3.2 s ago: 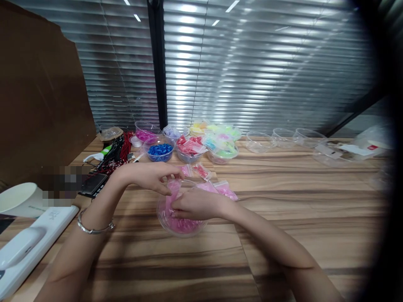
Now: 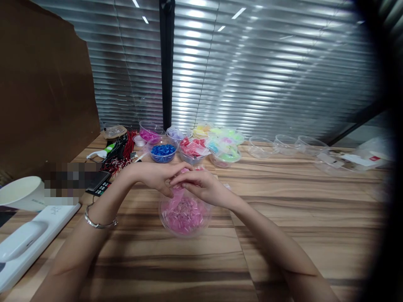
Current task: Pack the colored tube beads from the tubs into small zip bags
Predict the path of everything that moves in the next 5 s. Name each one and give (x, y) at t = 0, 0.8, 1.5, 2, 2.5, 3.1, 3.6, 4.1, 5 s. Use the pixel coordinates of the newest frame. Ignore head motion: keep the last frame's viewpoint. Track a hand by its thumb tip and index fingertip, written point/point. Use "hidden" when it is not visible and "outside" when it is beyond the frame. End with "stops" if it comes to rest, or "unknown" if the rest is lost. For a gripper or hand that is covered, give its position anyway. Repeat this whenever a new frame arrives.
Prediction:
small zip bag of pink tube beads: (178, 194) (178, 193) (182, 198) (185, 202) (184, 199) (185, 192) (181, 195) (182, 197) (177, 187)
right hand: (182, 184)/(171, 184) (192, 226)/(175, 216) (196, 212)/(194, 215) (194, 205)/(181, 202) (199, 201)/(188, 205) (204, 202)/(190, 212) (193, 208)/(182, 190) (191, 210)/(180, 194) (187, 198)/(185, 192)

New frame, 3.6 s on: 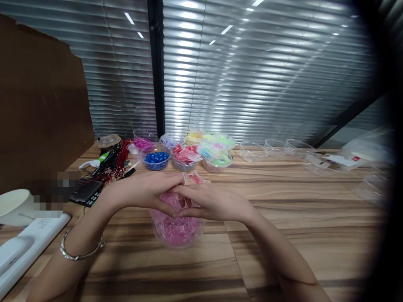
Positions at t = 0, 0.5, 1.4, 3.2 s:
small zip bag of pink tube beads: (171, 201) (172, 203) (168, 194) (162, 194)
right hand: (182, 214)/(171, 197) (180, 216)/(170, 200) (177, 205)/(175, 198) (184, 205)/(167, 192)

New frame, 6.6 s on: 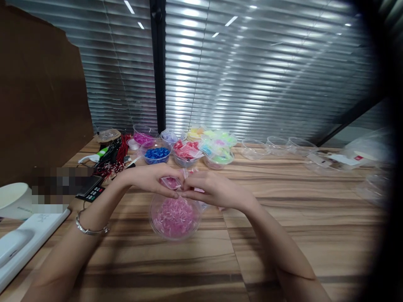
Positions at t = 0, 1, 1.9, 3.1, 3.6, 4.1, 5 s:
small zip bag of pink tube beads: (171, 182) (178, 176) (194, 189) (184, 186) (188, 185) (191, 184) (177, 175)
left hand: (176, 198)/(183, 192) (187, 185)/(185, 179) (207, 204)/(208, 187) unknown
right hand: (185, 196)/(186, 196) (189, 179)/(183, 177) (196, 165)/(181, 157) (184, 181)/(171, 164) (183, 191)/(162, 179) (228, 214)/(173, 160) (198, 171)/(189, 150)

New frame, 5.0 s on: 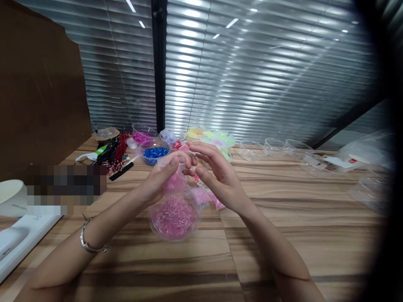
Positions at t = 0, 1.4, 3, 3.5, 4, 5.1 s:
small zip bag of pink tube beads: (176, 174) (182, 183) (187, 194) (187, 194) (181, 192) (184, 192)
left hand: (180, 157)/(188, 170) (199, 195)/(204, 192) (196, 189)/(201, 199) (190, 187)/(202, 196) (200, 204)/(204, 197) (203, 210)/(202, 196)
right hand: (197, 171)/(188, 150) (185, 181)/(177, 166) (188, 182)/(176, 171) (186, 182)/(176, 171) (189, 185)/(180, 173) (212, 190)/(182, 193)

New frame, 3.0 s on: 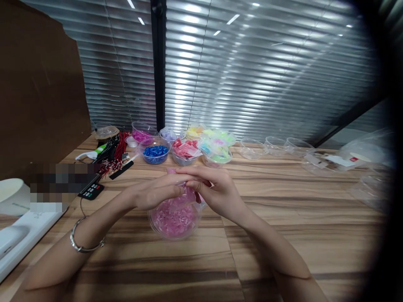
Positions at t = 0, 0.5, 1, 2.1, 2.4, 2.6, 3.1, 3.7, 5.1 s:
small zip bag of pink tube beads: (186, 193) (186, 193) (180, 191) (184, 191) (184, 191) (184, 191) (184, 190) (179, 184) (180, 191)
left hand: (195, 188)/(201, 198) (190, 186)/(202, 195) (200, 203)/(203, 196) (203, 209)/(202, 195) (204, 207)/(194, 196) (204, 208)/(197, 198) (206, 204)/(205, 196) (200, 197)/(207, 192) (199, 211)/(200, 201)
right hand: (187, 181)/(176, 170) (185, 181)/(176, 170) (188, 184)/(179, 172) (212, 189)/(182, 192) (202, 195)/(184, 194) (205, 196)/(183, 193) (210, 182)/(181, 191) (208, 168)/(191, 170) (191, 188)/(175, 169)

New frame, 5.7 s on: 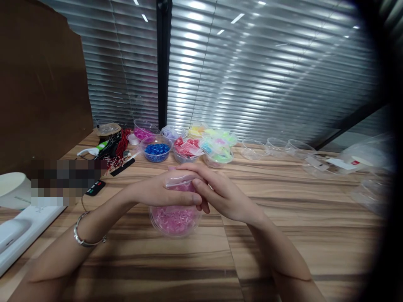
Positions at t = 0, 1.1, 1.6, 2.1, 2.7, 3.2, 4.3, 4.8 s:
small zip bag of pink tube beads: (181, 185) (191, 170) (196, 171) (194, 177) (194, 177) (193, 178) (194, 181) (194, 186)
left hand: (206, 203)/(208, 207) (181, 165)/(182, 162) (185, 170)/(184, 170) (185, 168)/(183, 170) (186, 174)/(187, 169) (186, 173)/(186, 172) (190, 175)/(193, 174) (189, 175)/(188, 179)
right hand: (192, 182)/(175, 169) (210, 166)/(212, 167) (207, 167)/(205, 164) (201, 170)/(196, 168) (200, 172)/(195, 166) (199, 174)/(191, 166) (200, 173)/(193, 171) (196, 178)/(192, 177)

